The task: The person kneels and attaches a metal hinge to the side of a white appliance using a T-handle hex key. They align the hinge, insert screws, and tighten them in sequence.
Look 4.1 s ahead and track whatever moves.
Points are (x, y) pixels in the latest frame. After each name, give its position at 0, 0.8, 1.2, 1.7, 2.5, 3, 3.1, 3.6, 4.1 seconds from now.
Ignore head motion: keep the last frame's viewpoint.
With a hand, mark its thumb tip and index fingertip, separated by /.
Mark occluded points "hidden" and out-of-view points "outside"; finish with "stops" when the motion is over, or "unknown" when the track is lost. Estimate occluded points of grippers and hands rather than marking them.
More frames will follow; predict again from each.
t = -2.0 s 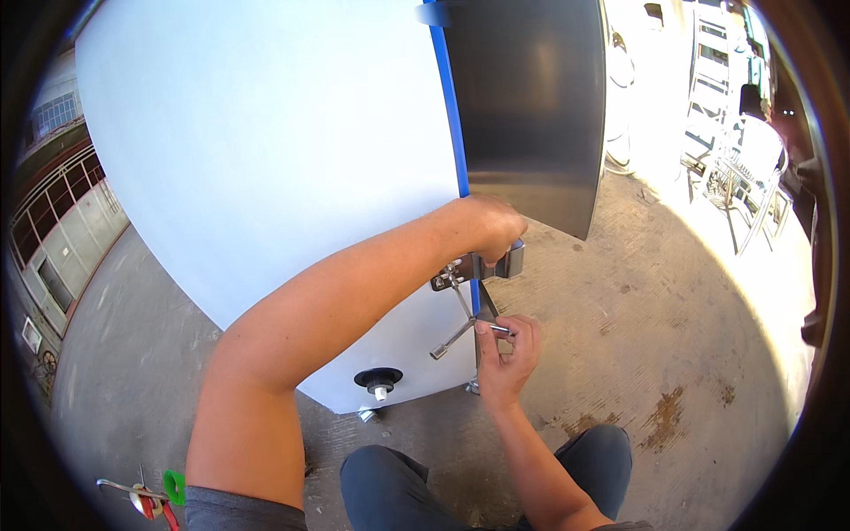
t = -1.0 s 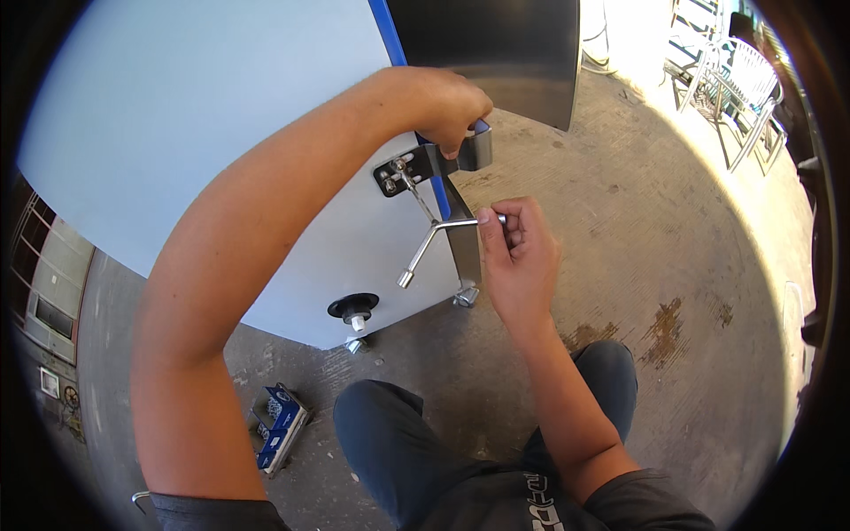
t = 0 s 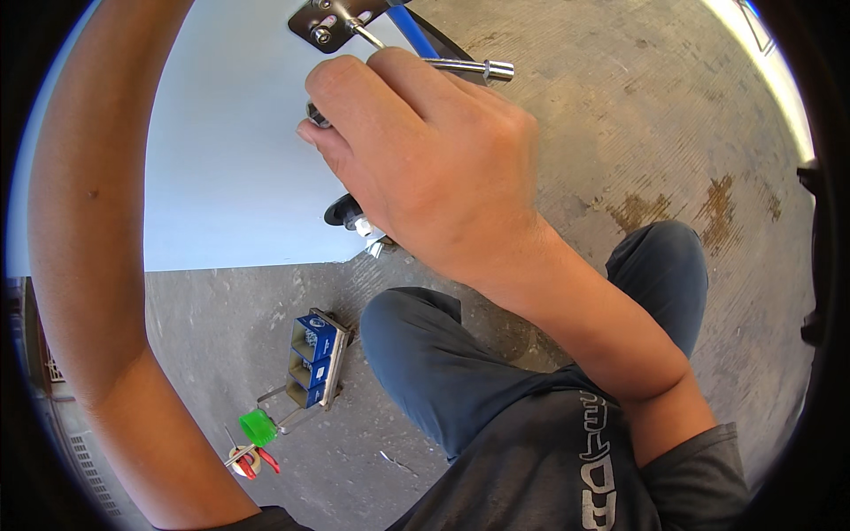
Y-shaped chrome socket wrench: (405, 60) (395, 70) (401, 72) (395, 75) (392, 74) (388, 73) (388, 73) (390, 73) (372, 54)
right hand: (347, 123)/(352, 111) (345, 126)/(341, 109) (336, 147)/(329, 124) (344, 182)/(342, 159) (344, 183)/(348, 160) (329, 172)/(336, 153) (328, 172)/(335, 152) (328, 168)/(336, 147) (353, 62)/(363, 42)

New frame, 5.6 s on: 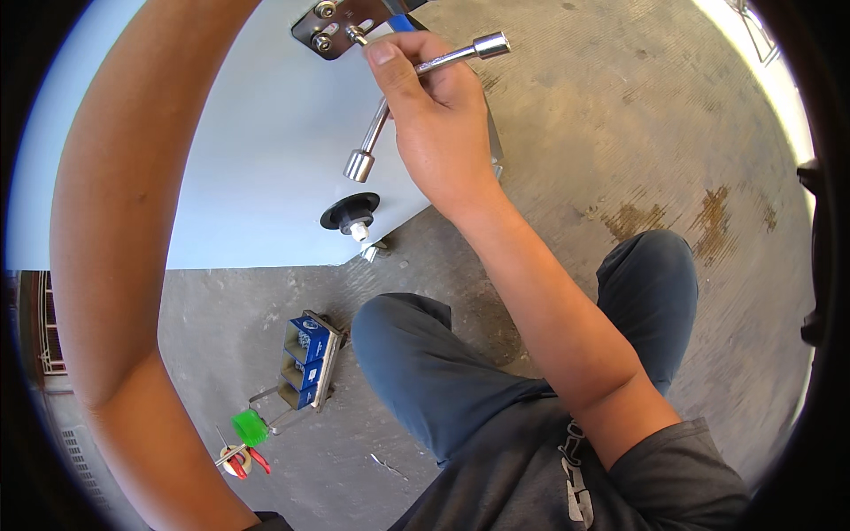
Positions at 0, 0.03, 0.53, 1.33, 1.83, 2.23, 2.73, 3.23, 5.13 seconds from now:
Y-shaped chrome socket wrench: (404, 77) (402, 77) (390, 87) (394, 80) (407, 87) (391, 84) (386, 60) (387, 60) (397, 73)
left hand: outside outside outside outside (299, 168)/(347, 130) (239, 161)/(298, 160) outside/(487, 6) (442, 66)/(428, 28) (439, 123)/(477, 106)
right hand: (406, 31)/(400, 52) (414, 27)/(412, 40) (401, 118)/(421, 102) (357, 60)/(380, 55) (450, 94)/(483, 79) (409, 93)/(454, 95) (430, 151)/(423, 143) (415, 151)/(417, 134) (439, 47)/(405, 19)

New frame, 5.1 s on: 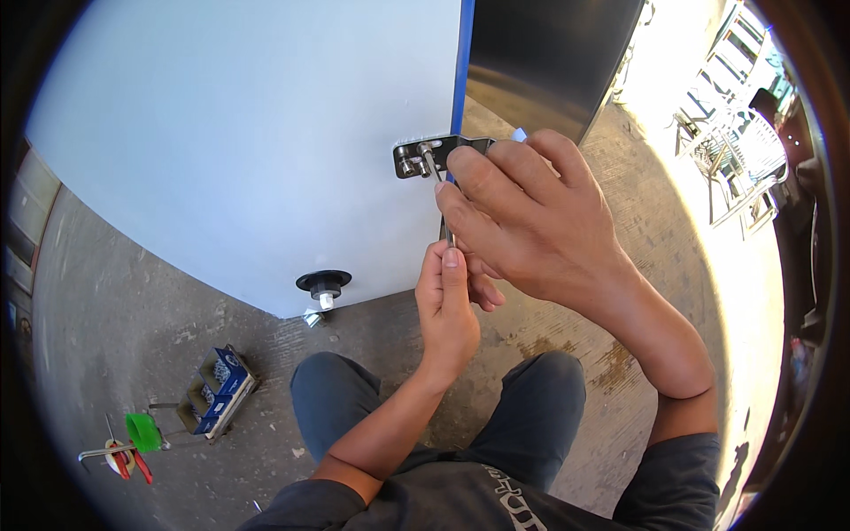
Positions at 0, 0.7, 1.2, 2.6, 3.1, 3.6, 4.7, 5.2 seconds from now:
Y-shaped chrome socket wrench: (445, 212) (456, 191) (443, 191) (402, 198) (411, 183) (388, 186) (367, 161) (412, 190)
left hand: (452, 251)/(475, 247) (458, 256)/(454, 246) (410, 224)/(387, 195) (351, 221)/(341, 203) (354, 222)/(343, 203) (357, 227)/(348, 209) (386, 221)/(375, 201) (320, 190)/(314, 177)
right hand: (482, 216)/(476, 194) (432, 206)/(420, 220) (481, 193)/(487, 184) (402, 203)/(414, 229) (449, 191)/(458, 173) (393, 215)/(414, 235) (388, 200)/(413, 196) (442, 207)/(448, 203)

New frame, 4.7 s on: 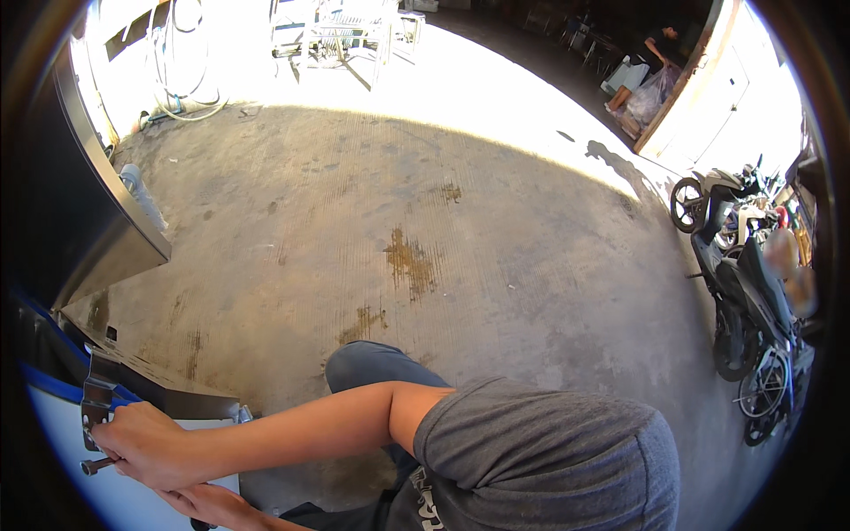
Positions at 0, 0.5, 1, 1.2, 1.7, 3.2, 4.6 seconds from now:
Y-shaped chrome socket wrench: (104, 461) (123, 454) (132, 443) (123, 450) (93, 435) (128, 442) (116, 457)
right hand: (129, 470)/(127, 455) (140, 438)/(137, 432) (143, 462)/(147, 457) (113, 450)/(81, 414) (141, 472)/(143, 476) (142, 466)/(109, 400) (114, 482)/(72, 448)

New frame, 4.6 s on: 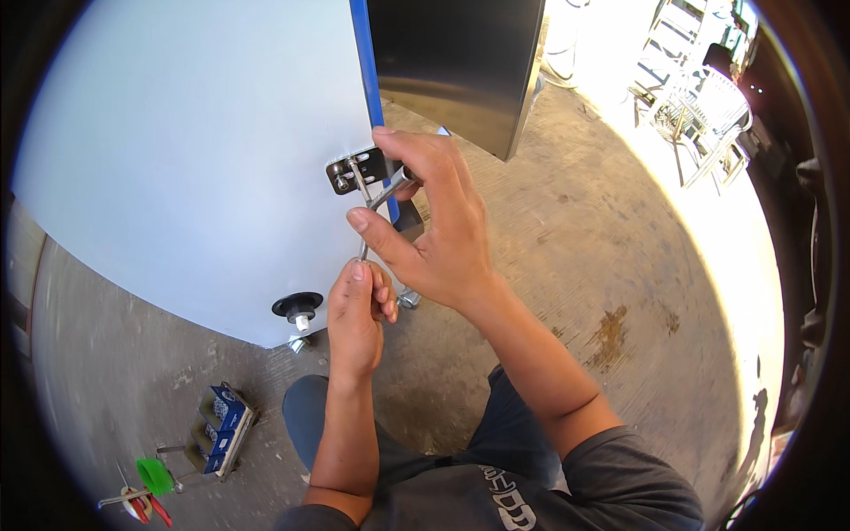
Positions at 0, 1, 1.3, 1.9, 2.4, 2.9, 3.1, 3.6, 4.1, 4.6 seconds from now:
Y-shaped chrome socket wrench: (371, 207) (386, 212) (391, 213) (380, 212) (374, 207) (361, 201) (367, 204) (381, 211) (338, 185) (356, 174)
left hand: (345, 260)/(377, 285) (351, 243)/(389, 242) (390, 242)/(423, 238) (368, 225)/(374, 272) (277, 227)/(307, 198) (235, 240)/(292, 208) (235, 236)/(296, 207) (322, 121)/(373, 180) (441, 139)/(423, 186) (411, 148)/(397, 190)
right hand: (354, 215)/(374, 148) (401, 225)/(427, 175) (400, 227)/(399, 175) (398, 176)/(427, 208) (402, 193)/(422, 214) (453, 174)/(469, 154) (408, 213)/(409, 210) (374, 223)/(366, 223) (346, 265)/(354, 213) (346, 262)/(361, 214)

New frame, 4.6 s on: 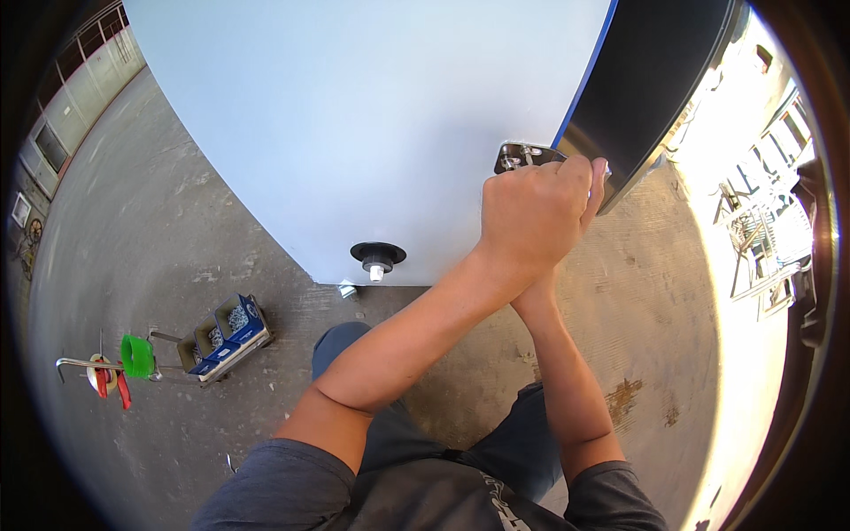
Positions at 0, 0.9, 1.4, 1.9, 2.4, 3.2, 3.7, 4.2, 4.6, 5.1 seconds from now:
Y-shaped chrome socket wrench: (529, 162) (546, 195) (522, 230) (528, 227) (523, 220) (524, 218) (520, 186) (475, 187) (533, 205) (481, 213)
left hand: (599, 167)/(569, 195) (561, 182)/(554, 189) (487, 255)/(490, 253) (497, 250)/(515, 256) (497, 251)/(521, 260) (495, 181)/(519, 196) (495, 167)/(515, 163) (505, 170)/(517, 173) (543, 177)/(535, 175) (571, 198)/(549, 197)
right hand: (476, 235)/(504, 198) (528, 230)/(537, 208) (536, 244)/(539, 229) (555, 239)/(557, 232) (564, 222)/(568, 165) (557, 201)/(549, 216) (505, 223)/(529, 206) (440, 195)/(439, 205) (510, 254)/(540, 231) (491, 206)/(518, 207)

